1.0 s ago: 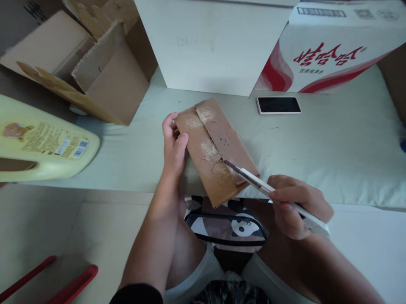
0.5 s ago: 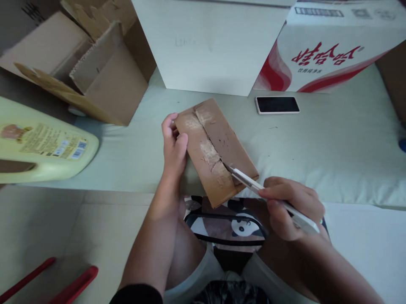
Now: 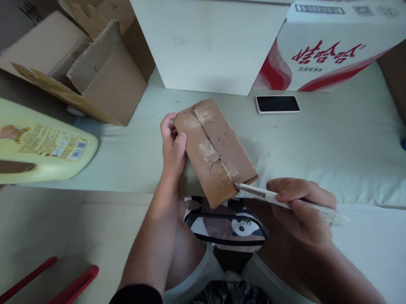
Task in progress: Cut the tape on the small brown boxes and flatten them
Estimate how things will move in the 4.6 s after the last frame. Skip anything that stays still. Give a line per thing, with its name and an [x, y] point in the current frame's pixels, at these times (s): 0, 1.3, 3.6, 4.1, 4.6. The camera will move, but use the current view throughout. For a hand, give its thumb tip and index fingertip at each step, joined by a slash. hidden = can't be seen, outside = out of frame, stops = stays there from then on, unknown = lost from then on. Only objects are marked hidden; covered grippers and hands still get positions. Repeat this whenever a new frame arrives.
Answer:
small brown cardboard box: [214, 152] [215, 153] [186, 156] [215, 135] [220, 128]
white utility knife: [289, 202] [275, 141] stops
right hand: [288, 197]/[279, 206] [239, 187]/[226, 170] [236, 168]/[218, 167] [249, 177]/[248, 143] [241, 162]/[263, 138]

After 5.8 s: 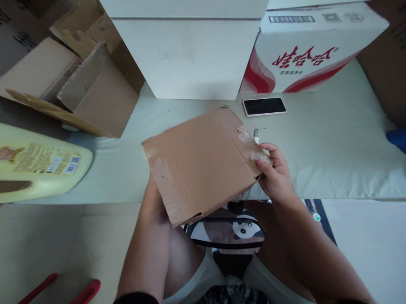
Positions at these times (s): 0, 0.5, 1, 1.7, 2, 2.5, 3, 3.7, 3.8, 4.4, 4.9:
small brown cardboard box: [203, 165] [210, 166] [211, 160] [212, 151] [207, 120] [262, 129] outside [354, 76] stops
small brown cardboard box: [76, 89] [76, 89] [76, 89] [76, 89] [76, 89] [76, 89] [76, 89] [76, 89] [76, 89] [76, 89] [161, 116]
right hand: [255, 158]/[257, 149] [273, 151]/[262, 157] unknown

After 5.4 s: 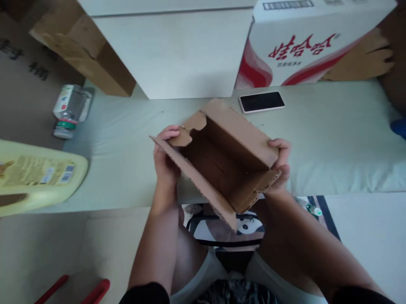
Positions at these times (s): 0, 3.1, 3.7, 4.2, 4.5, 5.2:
white utility knife: [254, 149] [254, 149] [252, 146] [270, 146] [286, 150] [274, 193]
small brown cardboard box: [219, 162] [199, 149] [202, 144] [212, 134] [214, 132] [214, 129]
right hand: [284, 170]/[271, 146] [228, 191]/[219, 173] [249, 155]/[250, 138] [272, 149]/[265, 133] [275, 150]/[280, 139] [254, 182]/[251, 183]

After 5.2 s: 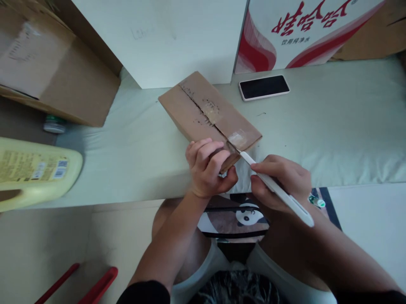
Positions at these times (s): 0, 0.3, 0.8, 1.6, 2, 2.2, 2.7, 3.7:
white utility knife: [274, 186] [260, 187] [259, 187] [268, 190] [281, 196] [275, 190] [301, 163] [247, 131]
left hand: [232, 165]/[230, 155] [233, 165]/[230, 154] [234, 167]/[230, 154] [233, 165]/[229, 153] [231, 165]/[230, 153] [231, 165]/[229, 154] [223, 168]/[212, 153] unknown
right hand: [251, 174]/[248, 175] [244, 172]/[240, 175] [241, 174]/[236, 175] [246, 171]/[242, 177] [256, 174]/[251, 178] [254, 173]/[250, 176] [287, 154]/[282, 150] [239, 155]/[227, 150]

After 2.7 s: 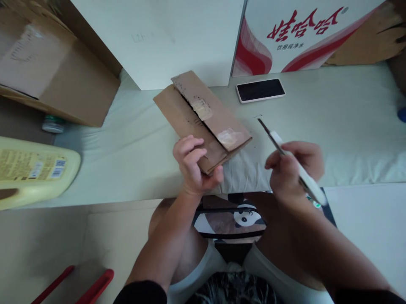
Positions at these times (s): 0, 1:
white utility knife: [293, 163] [244, 133]
right hand: [280, 155]/[276, 151] [236, 156]/[225, 151]

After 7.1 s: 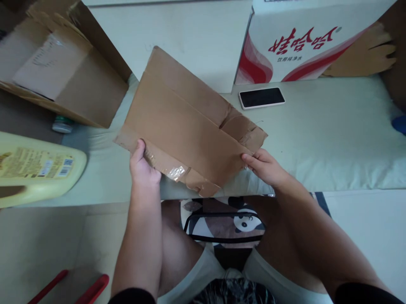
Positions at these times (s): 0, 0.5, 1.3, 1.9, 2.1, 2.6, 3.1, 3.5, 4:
small brown cardboard box: [187, 125] [193, 131] outside [351, 64] stops
small brown cardboard box: [67, 70] [67, 70] [67, 70] [67, 70] [67, 70] [67, 70] [108, 99] [200, 138] [202, 147]
left hand: [143, 136]/[145, 137] [126, 139]/[144, 135] [135, 142]/[156, 145] [124, 140]/[147, 150] [108, 149]/[132, 156] [95, 152]/[108, 157] [71, 174]/[86, 174] [94, 141]/[123, 132] [150, 126]/[149, 125]
right hand: [243, 155]/[246, 165] [241, 163]/[241, 170] outside unknown

